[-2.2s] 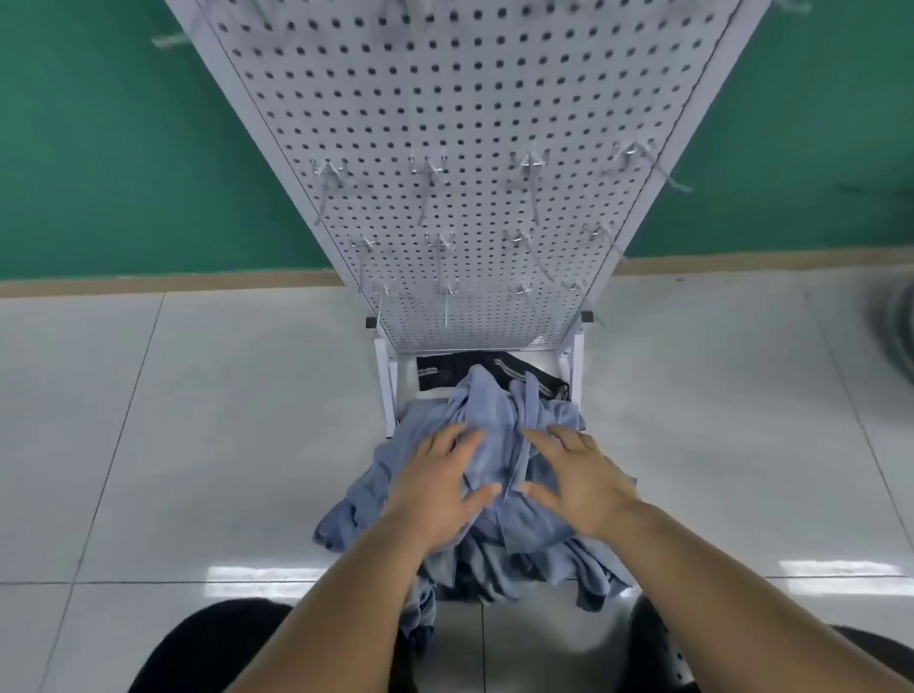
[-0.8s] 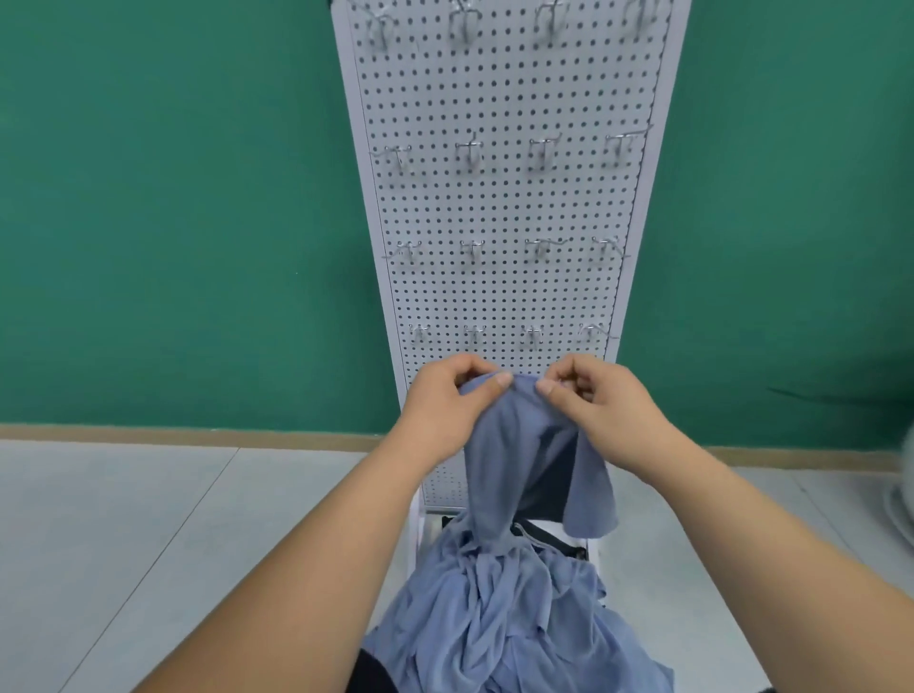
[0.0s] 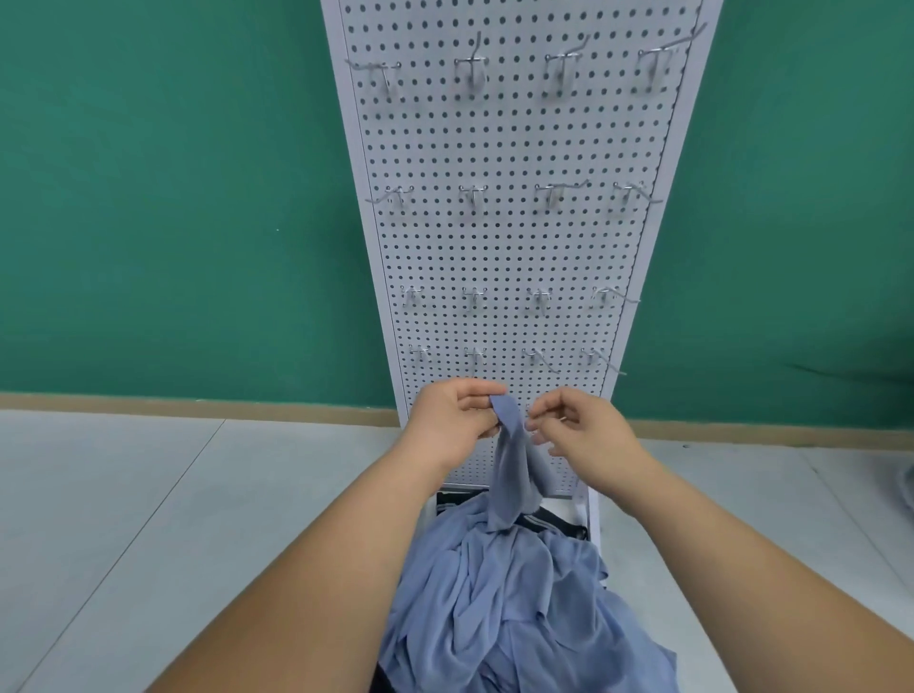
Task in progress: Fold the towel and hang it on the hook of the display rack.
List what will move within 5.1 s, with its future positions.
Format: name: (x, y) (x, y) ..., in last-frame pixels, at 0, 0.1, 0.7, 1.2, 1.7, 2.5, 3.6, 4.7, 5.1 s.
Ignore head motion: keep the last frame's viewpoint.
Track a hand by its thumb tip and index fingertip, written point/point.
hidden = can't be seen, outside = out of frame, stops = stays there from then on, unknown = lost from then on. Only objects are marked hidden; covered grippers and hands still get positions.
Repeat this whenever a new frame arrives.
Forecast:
blue-gray towel: (514, 469) (510, 470) (494, 472) (508, 478) (495, 454) (555, 476) (537, 467) (521, 496) (540, 513)
left hand: (491, 419)/(506, 396) (502, 418)/(510, 401) (506, 400)/(503, 402) (510, 384)/(513, 386) (485, 358)/(493, 361) (448, 382)/(452, 377) (437, 363)/(447, 368) (508, 403)/(507, 389) (551, 440)/(547, 398)
right hand: (542, 426)/(532, 419) (519, 446)/(523, 427) (514, 426)/(526, 434) (521, 404)/(535, 401) (588, 417)/(578, 414) (600, 392)/(595, 396) (605, 435)/(610, 438) (549, 423)/(559, 430) (547, 418)/(548, 401)

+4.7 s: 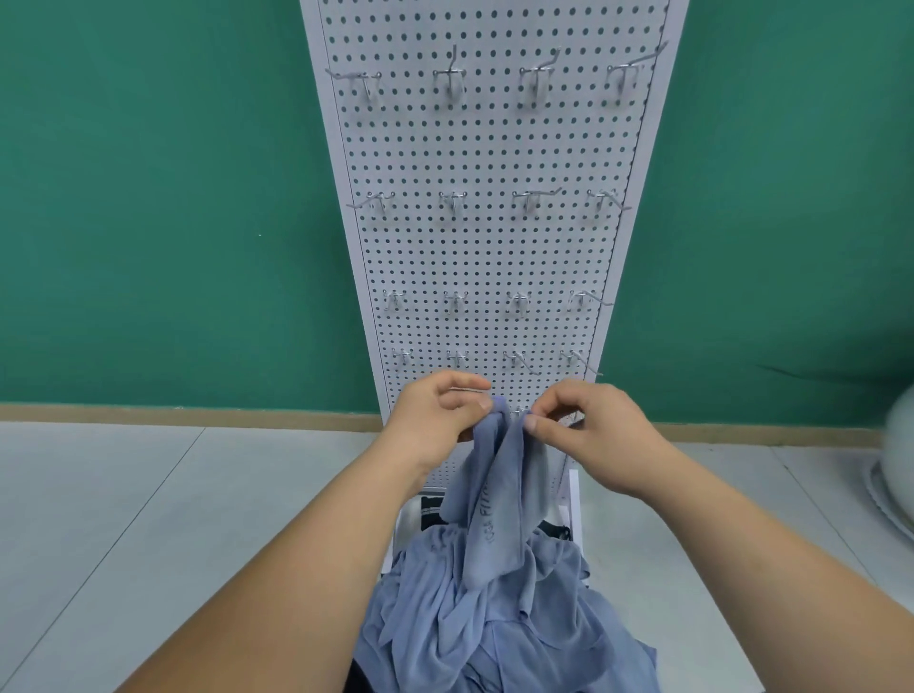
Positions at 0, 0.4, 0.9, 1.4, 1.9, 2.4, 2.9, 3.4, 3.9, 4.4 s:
blue-gray towel: (500, 493) (518, 509) (530, 508) (513, 505) (488, 465) (480, 449) (488, 446) (466, 472) (504, 418) (509, 475)
left hand: (487, 403)/(486, 389) (528, 437)/(525, 397) (540, 446)/(533, 415) (521, 421)/(519, 416) (423, 369)/(426, 364) (368, 370)/(371, 368) (360, 387)/(363, 388) (327, 383)/(336, 387) (350, 349)/(366, 363) (377, 370)/(379, 383)
right hand: (526, 421)/(536, 427) (524, 416)/(526, 399) (529, 421)/(552, 438) (529, 426)/(536, 437) (570, 435)/(573, 434) (611, 406)/(622, 410) (599, 412)/(607, 387) (575, 427)/(587, 425) (648, 336)/(644, 360) (639, 362)/(638, 388)

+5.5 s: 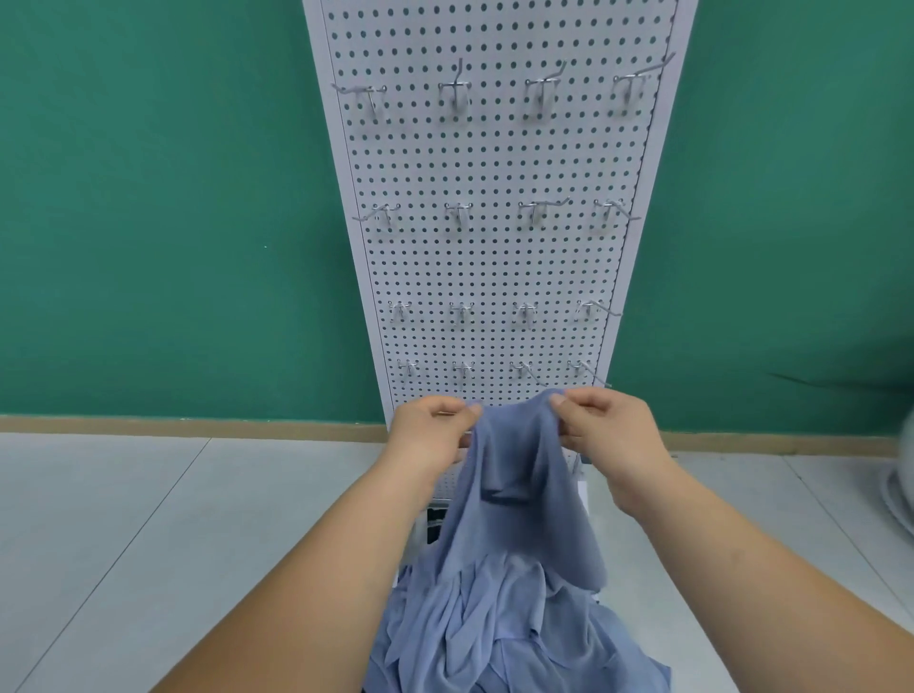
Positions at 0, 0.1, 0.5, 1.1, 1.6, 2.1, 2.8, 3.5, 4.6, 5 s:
blue-gray towel: (517, 489) (515, 478) (511, 511) (537, 479) (526, 507) (508, 473) (522, 512) (497, 455) (511, 447) (516, 426)
left hand: (476, 409)/(473, 413) (493, 411)/(492, 412) (505, 418)/(507, 416) (473, 432)/(478, 416) (457, 438)/(453, 433) (451, 404)/(449, 384) (509, 407)/(508, 404) (400, 368)/(410, 372) (433, 436)/(428, 414) (424, 414)/(421, 417)
right hand: (554, 401)/(551, 403) (533, 407)/(533, 407) (521, 418)/(517, 416) (541, 416)/(537, 413) (575, 435)/(575, 437) (583, 413)/(578, 410) (523, 438)/(525, 416) (583, 498)/(591, 483) (586, 433)/(592, 400) (617, 416)/(610, 416)

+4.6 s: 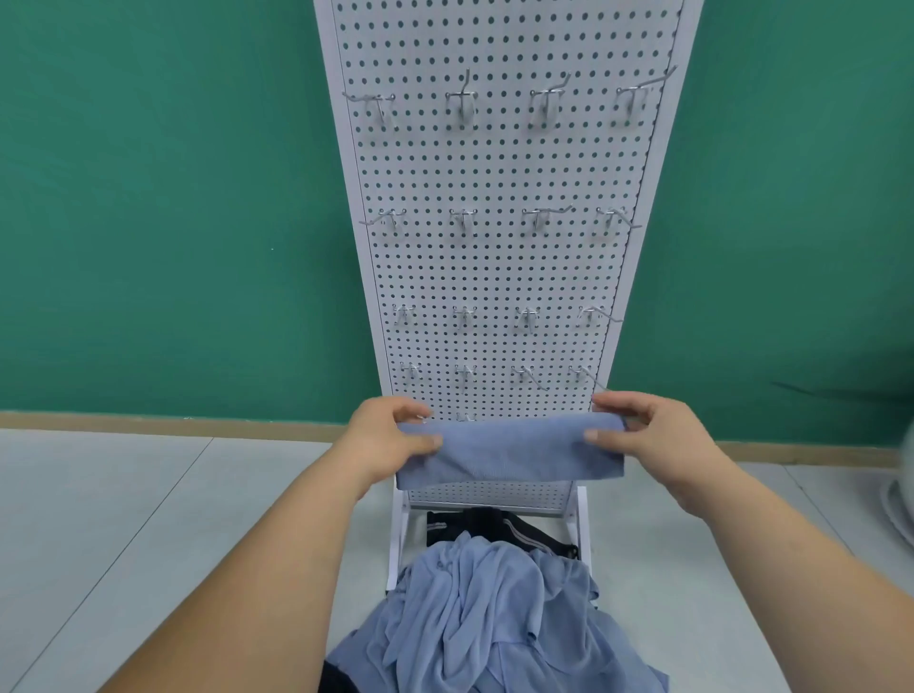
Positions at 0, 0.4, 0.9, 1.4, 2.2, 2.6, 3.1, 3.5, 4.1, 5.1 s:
blue-gray towel: (511, 450) (517, 429) (516, 436) (504, 435) (400, 200) outside outside outside (316, 50) (316, 50)
left hand: (434, 438)/(430, 416) (426, 416)/(423, 419) (427, 412)/(405, 422) (497, 403)/(486, 423) (391, 242)/(380, 173) outside outside (298, 11)/outside (413, 452)/(402, 403) (468, 549)/(467, 528)
right hand: (586, 437)/(592, 405) (616, 421)/(610, 420) (604, 408)/(613, 412) (507, 419)/(525, 421) (409, 244)/(419, 189) outside outside (328, 4)/outside (446, 459)/(446, 397) (472, 603)/(479, 555)

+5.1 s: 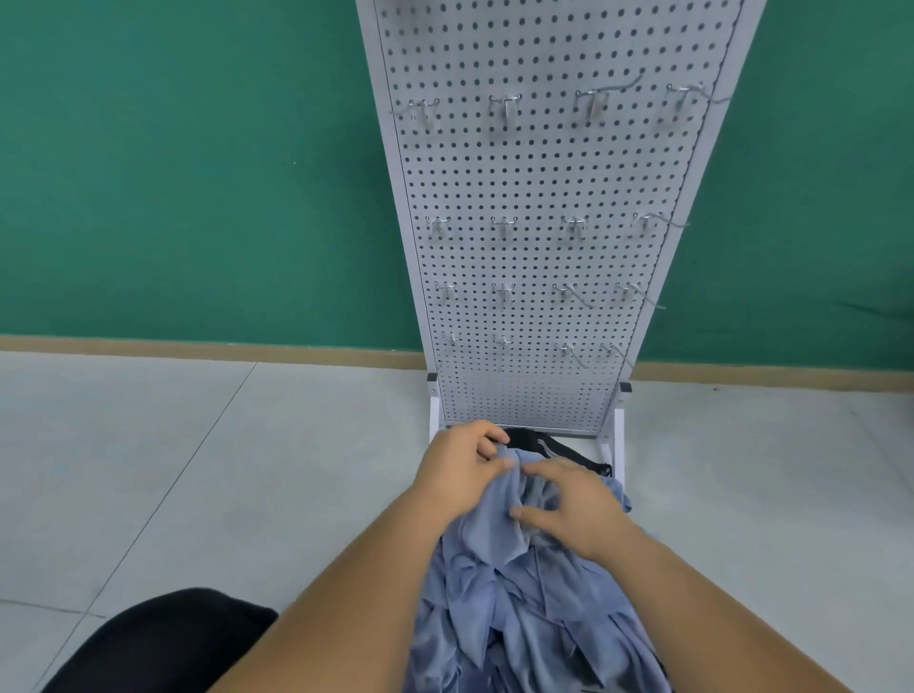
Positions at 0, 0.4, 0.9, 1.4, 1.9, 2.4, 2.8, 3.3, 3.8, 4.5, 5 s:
blue-gray towel: (503, 507) (532, 446) (585, 469) (540, 448) (542, 465) (545, 461) (570, 446) (554, 450) (566, 436) (559, 464) (550, 428)
left hand: (508, 462)/(506, 443) (525, 409)/(520, 362) (554, 403)/(553, 372) (552, 381)/(542, 351) (533, 372)/(529, 390) (523, 375)/(523, 376) (501, 364)/(515, 360) (507, 360)/(495, 383) (407, 348)/(405, 369) (547, 368)/(546, 372) (487, 333)/(485, 343)
right hand: (512, 510)/(518, 468) (538, 388)/(547, 394) (571, 379)/(578, 382) (586, 385)/(579, 389) (559, 416)/(560, 382) (578, 374)/(582, 391) (598, 370)/(604, 387) (601, 382)/(617, 396) (656, 379)/(672, 396) (603, 388)/(607, 395) (623, 386)/(644, 387)

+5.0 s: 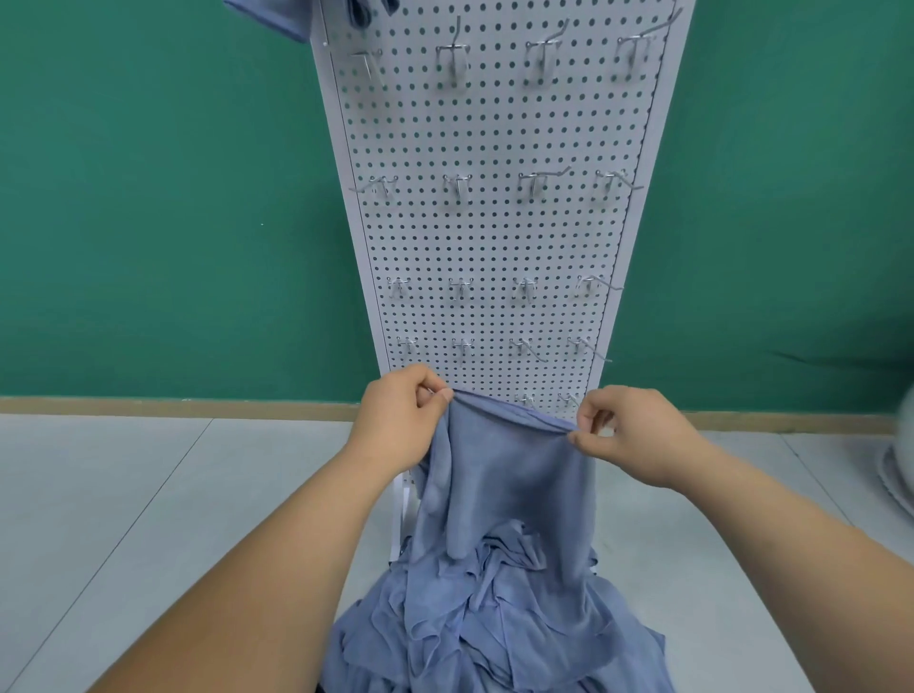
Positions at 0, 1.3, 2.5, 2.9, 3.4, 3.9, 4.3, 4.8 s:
blue-gray towel: (507, 483) (514, 488) (513, 490) (497, 469) (496, 435) (511, 465) (520, 477) (525, 405)
left hand: (444, 390)/(442, 399) (495, 415)/(496, 392) (507, 408)/(505, 408) (420, 370)/(420, 371) (399, 361)/(398, 363) (397, 395)/(396, 397) (390, 388)/(393, 390) (397, 352)/(404, 359)
right hand: (575, 438)/(593, 439) (540, 426)/(539, 424) (534, 431)/(538, 421) (603, 421)/(602, 423) (624, 398)/(631, 399) (604, 387)/(617, 398) (615, 396)/(628, 397) (651, 355)/(653, 364)

